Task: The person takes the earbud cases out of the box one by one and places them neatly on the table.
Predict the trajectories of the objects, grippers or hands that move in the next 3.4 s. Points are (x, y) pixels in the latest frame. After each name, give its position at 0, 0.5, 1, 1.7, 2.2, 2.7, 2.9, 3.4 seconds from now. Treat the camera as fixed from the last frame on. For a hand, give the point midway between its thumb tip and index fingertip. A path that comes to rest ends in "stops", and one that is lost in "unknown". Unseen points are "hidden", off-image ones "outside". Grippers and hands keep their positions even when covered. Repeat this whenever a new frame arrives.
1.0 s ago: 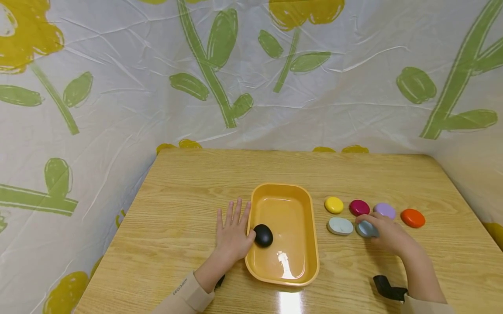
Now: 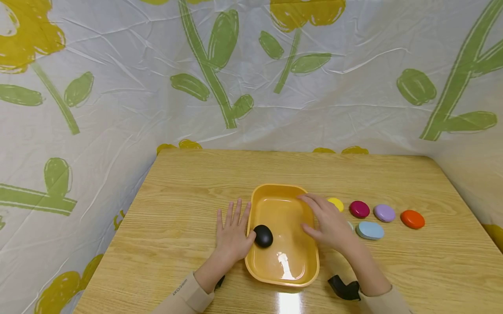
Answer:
black oval earbud case: (263, 235) (263, 235) (263, 237) (266, 238) (292, 216) (371, 204) (390, 212) hidden
right hand: (308, 211) (273, 232) (269, 237) (271, 239) (298, 217) (374, 203) (394, 210) unknown

